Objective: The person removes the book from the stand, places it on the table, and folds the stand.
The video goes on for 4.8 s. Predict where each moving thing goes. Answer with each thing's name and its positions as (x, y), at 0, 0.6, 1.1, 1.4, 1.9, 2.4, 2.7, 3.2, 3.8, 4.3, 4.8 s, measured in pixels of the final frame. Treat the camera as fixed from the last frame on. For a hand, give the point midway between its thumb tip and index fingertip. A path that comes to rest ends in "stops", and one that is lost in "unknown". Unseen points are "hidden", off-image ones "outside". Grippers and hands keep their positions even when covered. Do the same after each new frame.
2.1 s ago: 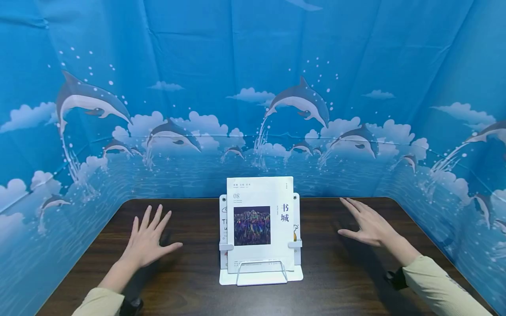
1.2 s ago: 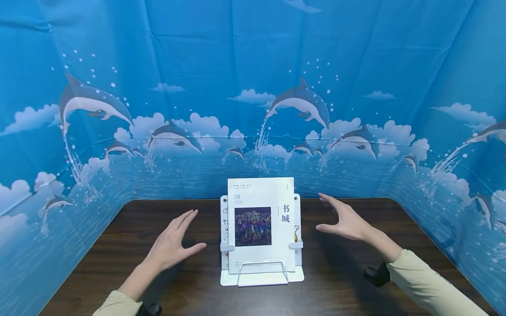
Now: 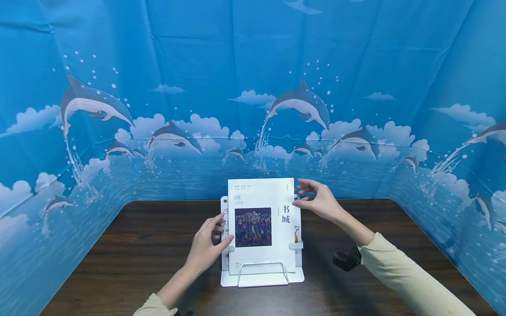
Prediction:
white book with dark cover picture: (262, 226) (262, 225) (262, 226) (262, 226) (262, 227) (263, 226) (262, 227) (260, 225) (257, 220) (257, 211) (258, 201)
left hand: (223, 226) (226, 227) (225, 226) (226, 225) (226, 226) (227, 227) (227, 226) (225, 224) (221, 219) (220, 209) (221, 201)
right hand: (290, 191) (286, 189) (286, 192) (285, 196) (288, 209) (288, 216) (288, 217) (286, 218) (282, 211) (282, 201) (285, 193)

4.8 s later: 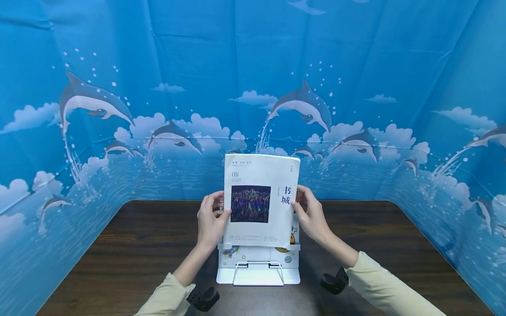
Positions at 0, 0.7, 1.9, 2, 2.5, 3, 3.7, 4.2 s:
white book with dark cover picture: (259, 202) (268, 196) (321, 225) (327, 227) (346, 242) (358, 254) (362, 264) (360, 266)
left hand: (222, 202) (229, 195) (282, 222) (288, 225) (311, 242) (324, 259) (327, 267) (324, 270)
right hand: (286, 194) (295, 186) (343, 208) (347, 211) (364, 229) (372, 238) (375, 248) (372, 251)

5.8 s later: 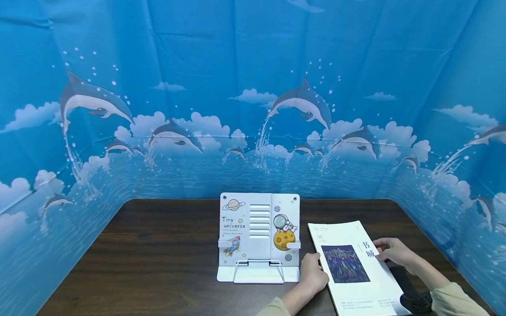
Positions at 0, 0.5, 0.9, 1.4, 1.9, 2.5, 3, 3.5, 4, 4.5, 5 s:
right hand: (369, 252) (370, 253) (369, 252) (358, 236) (338, 234) (308, 231) (293, 233) (291, 234) (291, 234) (290, 231) (289, 225)

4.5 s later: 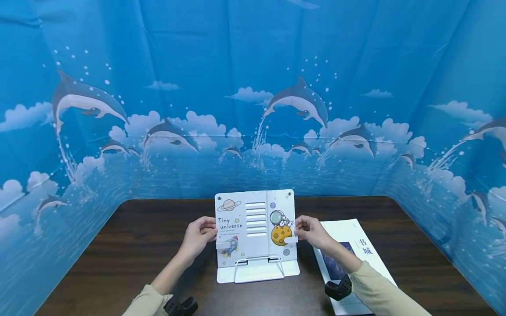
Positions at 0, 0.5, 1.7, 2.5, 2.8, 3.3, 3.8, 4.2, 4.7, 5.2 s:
left hand: (212, 226) (212, 233) (219, 247) (210, 222) (214, 217) (215, 218) stops
right hand: (288, 229) (287, 224) (282, 215) (287, 220) (282, 241) (275, 260) (268, 261) stops

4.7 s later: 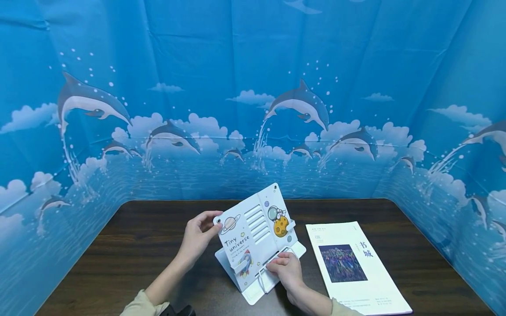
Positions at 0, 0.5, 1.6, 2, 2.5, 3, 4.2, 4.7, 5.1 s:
left hand: (216, 219) (217, 223) (227, 238) (230, 244) (235, 249) (238, 250) (238, 251) (238, 252) (235, 255)
right hand: (267, 261) (267, 260) (270, 254) (271, 251) (272, 250) (274, 251) (273, 251) (274, 251) (274, 243)

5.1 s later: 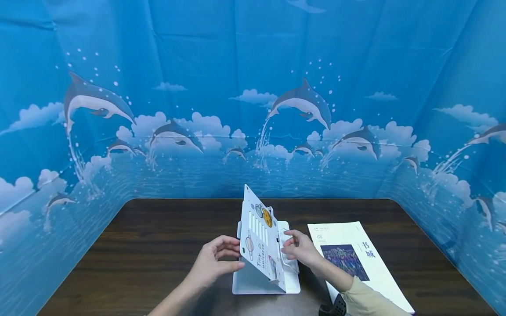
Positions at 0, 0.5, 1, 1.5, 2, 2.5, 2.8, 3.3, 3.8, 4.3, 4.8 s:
white folding book stand with space cartoons: (263, 244) (263, 244) (260, 245) (260, 245) (260, 246) (262, 245) (269, 248) stops
left hand: (236, 253) (230, 253) (236, 255) (241, 259) stops
right hand: (276, 242) (256, 239) (242, 244) (241, 245) (241, 245) (252, 242) (264, 238) (273, 239) (273, 239) (272, 244) (272, 247)

